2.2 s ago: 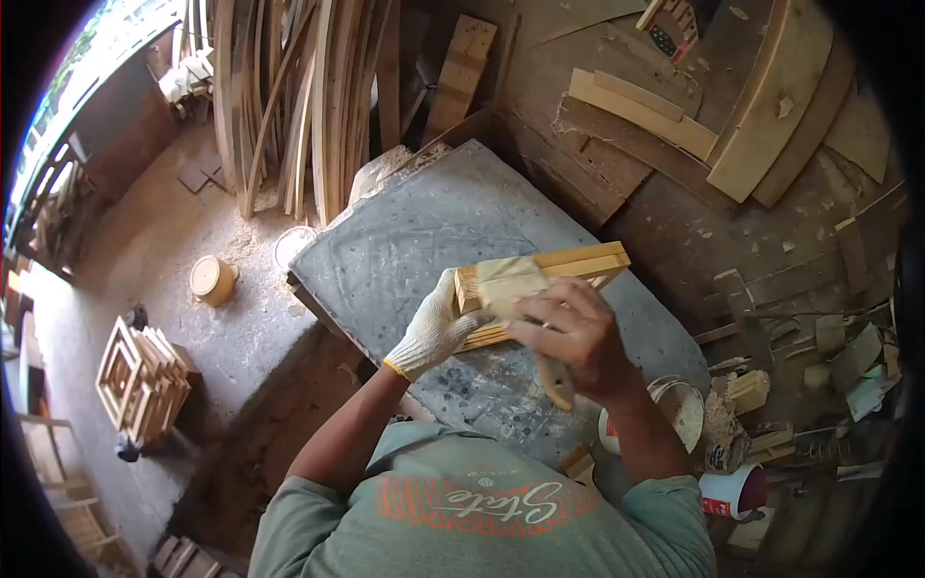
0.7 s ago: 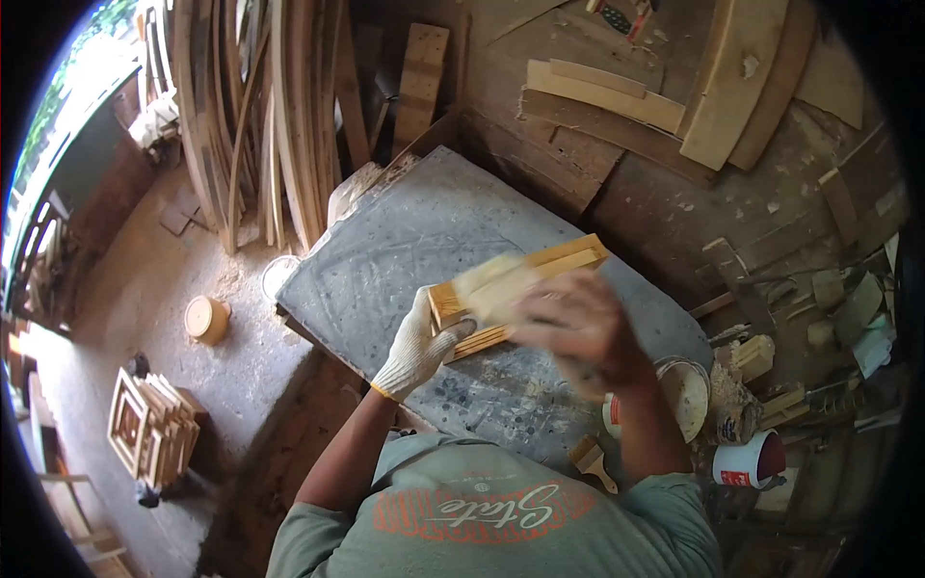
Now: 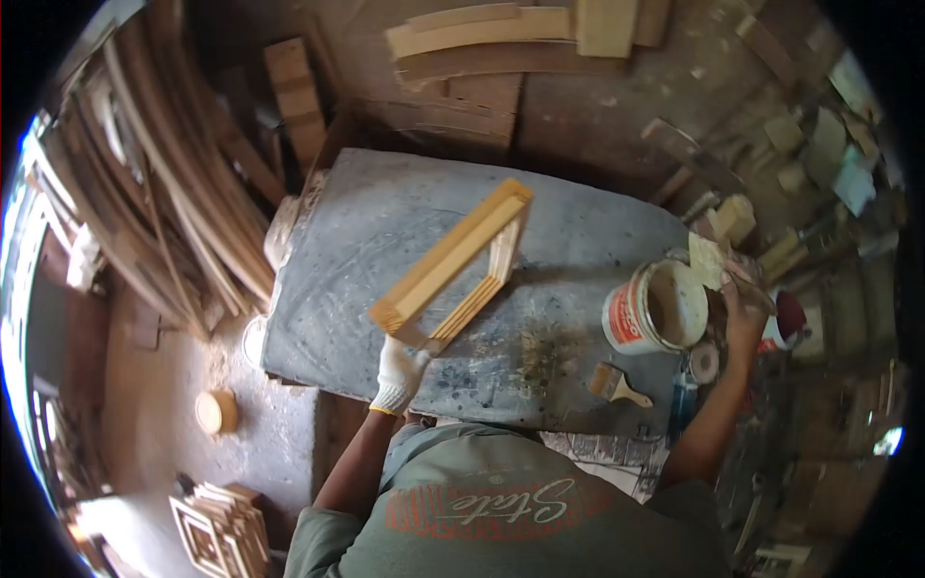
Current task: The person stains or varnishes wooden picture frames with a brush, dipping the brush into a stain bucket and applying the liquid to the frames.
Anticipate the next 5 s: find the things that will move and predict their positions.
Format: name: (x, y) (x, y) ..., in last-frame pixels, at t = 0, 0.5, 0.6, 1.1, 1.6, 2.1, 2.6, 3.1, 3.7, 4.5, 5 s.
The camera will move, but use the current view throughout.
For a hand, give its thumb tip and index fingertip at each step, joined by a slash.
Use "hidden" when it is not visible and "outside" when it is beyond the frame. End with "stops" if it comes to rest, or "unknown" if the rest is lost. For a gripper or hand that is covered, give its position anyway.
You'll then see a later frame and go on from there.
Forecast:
wide paintbrush with pale bristles: (726, 275) (666, 291) (658, 290) (685, 310) (550, 320) (462, 343) (485, 324) (511, 297) (496, 321) (470, 318) (701, 283)
stack of wooden picture frames: (455, 270) (538, 299) (525, 307) (498, 303) (489, 304) (494, 306) (491, 302) (477, 295) (499, 299) (495, 292) (487, 292)
left hand: (440, 347)/(413, 317) (517, 316)/(495, 303) (521, 320)/(500, 302) (514, 302)/(489, 280) (436, 351)/(414, 331) (444, 361)/(428, 341) (438, 358)/(425, 338) (419, 336)/(406, 321) (443, 357)/(426, 339) (436, 348)/(420, 328) (421, 364)/(381, 319)
right hand: (726, 276)/(728, 269) (660, 293)/(661, 281) (660, 294)/(659, 283) (686, 298)/(693, 302) (557, 314)/(553, 307) (458, 333)/(459, 327) (479, 320)/(479, 316) (501, 308)/(497, 298) (499, 325)/(493, 317) (473, 326)/(466, 316) (695, 284)/(692, 270)

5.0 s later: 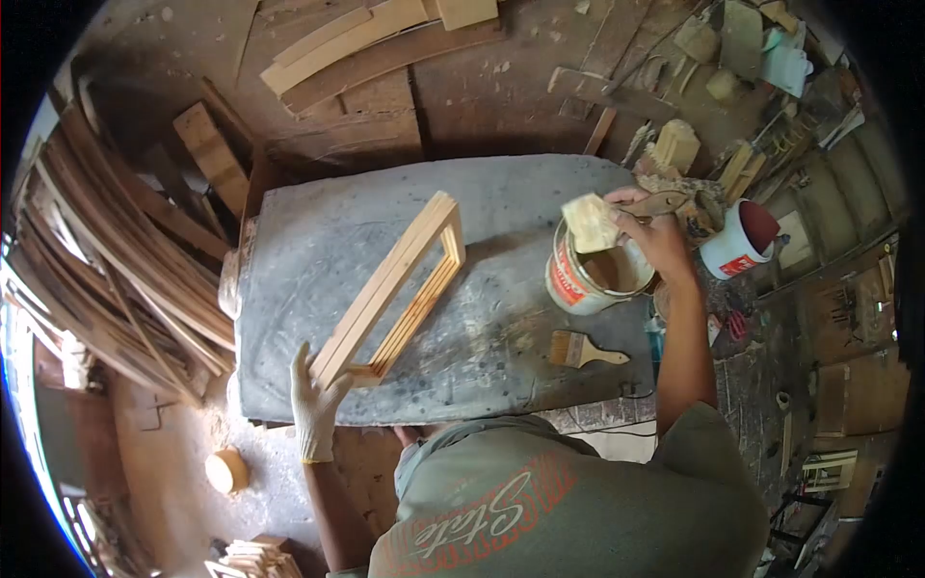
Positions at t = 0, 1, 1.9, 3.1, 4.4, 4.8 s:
wide paintbrush with pale bristles: (619, 215) (665, 208) (331, 338) (465, 234) (286, 411) (475, 166)
stack of wooden picture frames: (396, 292) (381, 303) (381, 305) (381, 307) (384, 301) (373, 318)
left hand: (346, 378)/(305, 344) (348, 377)/(326, 359) stops
right hand: (610, 219)/(604, 205) (672, 200)/(668, 203) (322, 334)/(327, 326) (478, 248)/(462, 247) (289, 424)/(280, 412) (472, 153)/(472, 148)

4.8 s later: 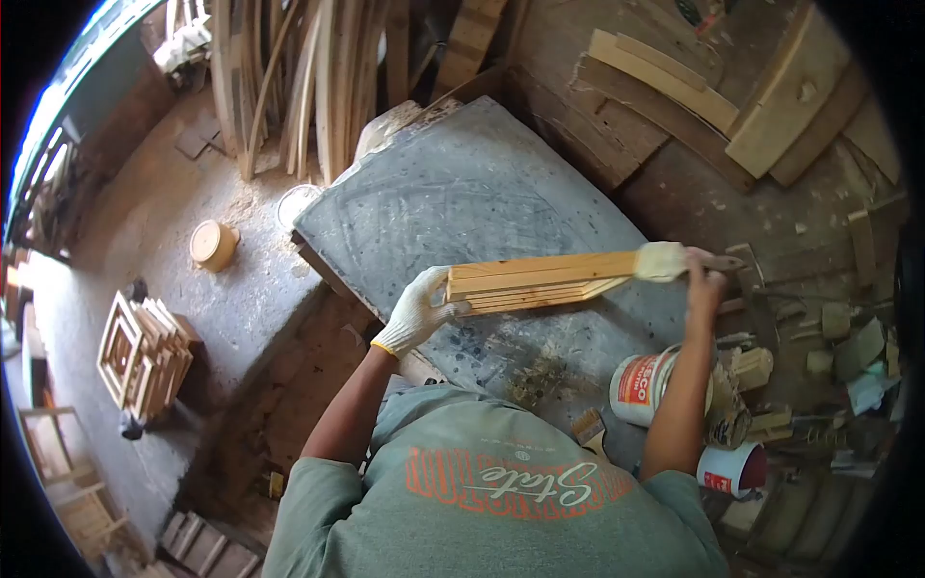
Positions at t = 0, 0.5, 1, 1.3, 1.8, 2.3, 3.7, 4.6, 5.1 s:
wide paintbrush with pale bristles: (682, 262) (703, 334) (562, 311) (498, 285) (530, 285) (567, 318) (656, 376) (588, 307) (589, 302)
stack of wooden picture frames: (541, 282) (592, 257) (556, 257) (553, 248) (557, 246) (537, 249) (499, 271) (492, 287) (492, 287)
left hand: (467, 307)/(458, 272) (613, 268)/(607, 232) (620, 256)/(609, 228) (613, 258)/(603, 225) (505, 259)/(502, 200) (484, 286)/(482, 245) (488, 214)/(478, 227) (379, 243)/(373, 235) (298, 408)/(296, 413)
right hand: (691, 254)/(690, 250) (713, 331)/(712, 325) (568, 308)/(562, 302) (501, 277)/(502, 272) (528, 288)/(530, 280) (568, 315)/(566, 308) (667, 374)/(665, 368) (593, 304)/(593, 302) (588, 317)/(586, 297)

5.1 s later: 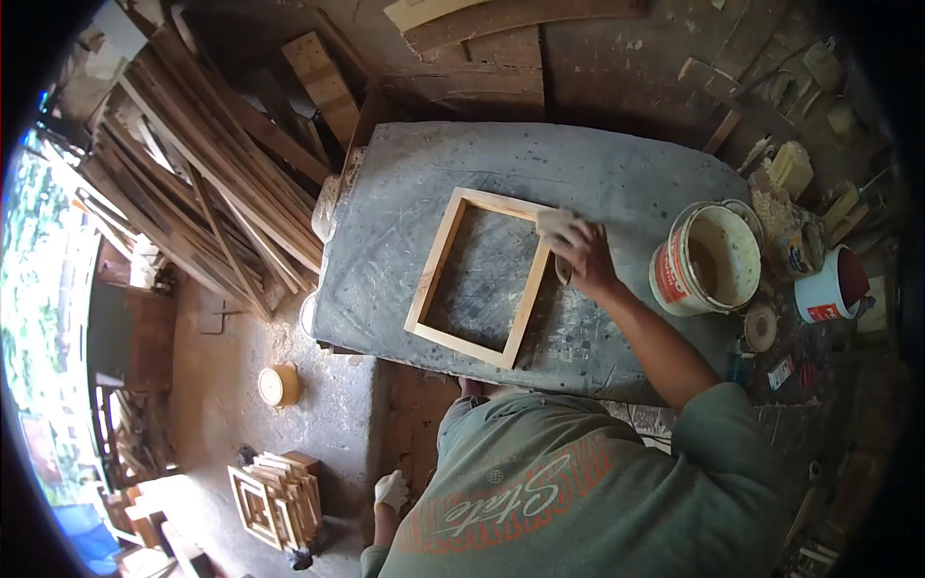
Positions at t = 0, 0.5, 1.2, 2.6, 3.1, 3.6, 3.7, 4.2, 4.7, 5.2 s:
wide paintbrush with pale bristles: (558, 240) (550, 270) (495, 397) (414, 299) (468, 324) (415, 282) (429, 261) (435, 296) (438, 286) (469, 194)
left hand: (400, 471)/(402, 476) (412, 457)/(413, 457) (386, 451)/(389, 453) (410, 480)/(414, 482) (423, 469)/(426, 471) (413, 472)/(416, 474) (415, 470)/(418, 472) (420, 472)/(424, 476) (417, 462)/(419, 464) (414, 457)/(417, 460)
right hand: (568, 253)/(550, 238) (558, 283)/(543, 271) (498, 412)/(487, 399) (406, 294)/(408, 292) (461, 327)/(466, 322) (407, 277)/(412, 274) (422, 255)/(428, 254) (449, 300)/(437, 305) (449, 288)/(440, 293) (482, 198)/(467, 198)

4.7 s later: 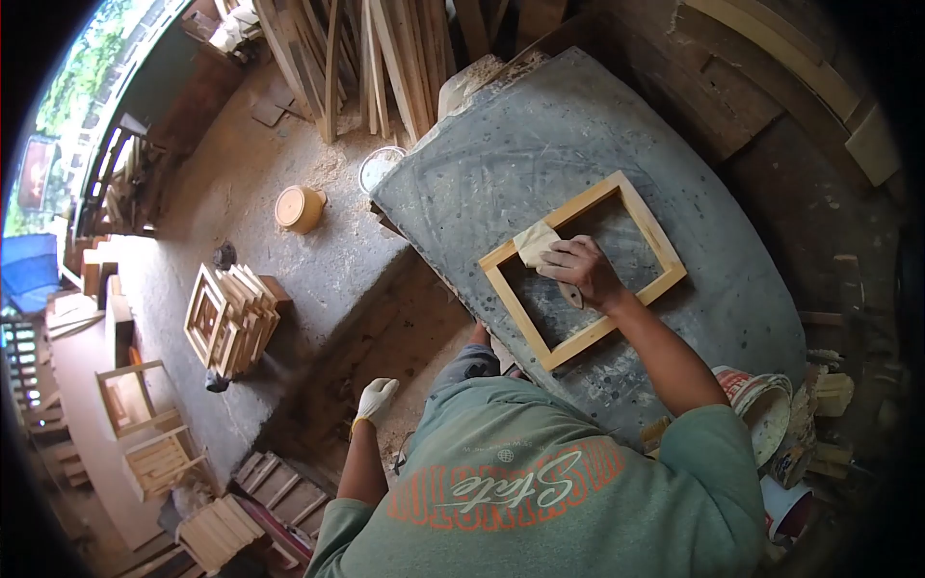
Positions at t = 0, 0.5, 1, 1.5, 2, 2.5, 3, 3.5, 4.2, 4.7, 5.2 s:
wide paintbrush with pale bristles: (551, 259) (639, 198) (574, 245) (637, 184) (667, 245) (685, 218) (677, 258) (694, 298) (560, 379) (561, 329) (600, 200)
left hand: (395, 382)/(394, 383) (396, 377)/(396, 379) (399, 379)/(399, 381) (399, 384)/(400, 386) (400, 382)/(401, 384) (398, 387)/(399, 388) (398, 393)/(398, 394) (391, 385)/(392, 385) (399, 394)/(398, 393) (395, 391)/(394, 392) (384, 401)/(384, 403)
right hand: (560, 270)/(547, 266) (646, 211)/(635, 201) (577, 262)/(566, 252) (634, 194)/(630, 184) (668, 258)/(662, 245) (682, 227)/(675, 211) (681, 273)/(673, 259) (698, 309)/(693, 298) (560, 393)/(557, 380) (561, 323)/(560, 321) (604, 191)/(602, 192)

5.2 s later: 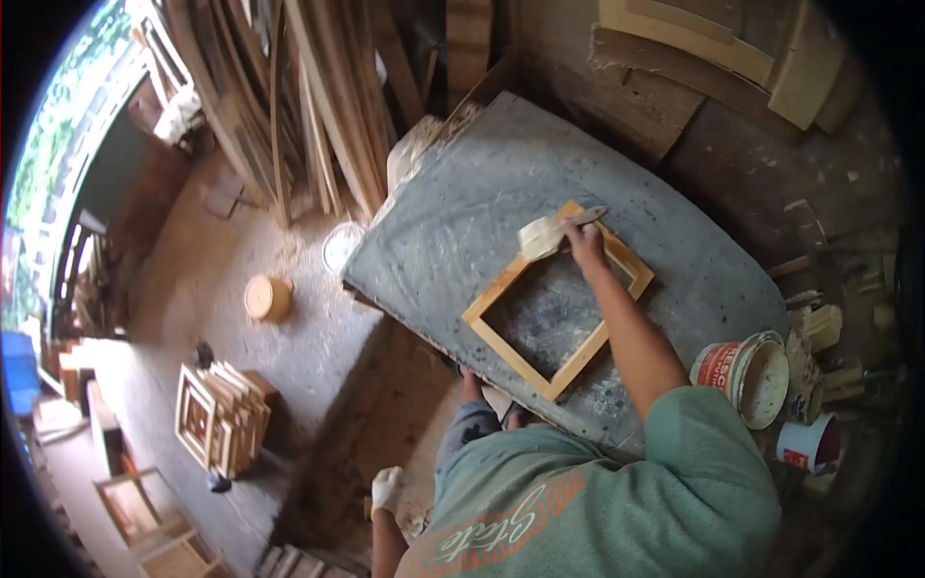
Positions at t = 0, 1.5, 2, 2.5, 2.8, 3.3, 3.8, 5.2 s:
wide paintbrush with pale bristles: (559, 231) (795, 387) (773, 368) (782, 389) (810, 415) (785, 395) (667, 345) (642, 384)
single wooden picture frame: (558, 299) (564, 293) (543, 239) (544, 267) (558, 301) (567, 301) stops
left hand: (398, 471)/(398, 473) (601, 355)/(613, 323) (572, 258)/(558, 249) (505, 294)/(512, 296) (533, 337)/(543, 340) (520, 363)/(505, 358) (560, 392)/(563, 367) (438, 394)/(432, 380)
right hand: (562, 222)/(559, 223) (795, 391)/(796, 380) (769, 366)/(770, 361) (789, 387)/(787, 381) (820, 422)/(820, 413) (795, 411)/(795, 396) (674, 345)/(674, 340) (644, 381)/(642, 374)

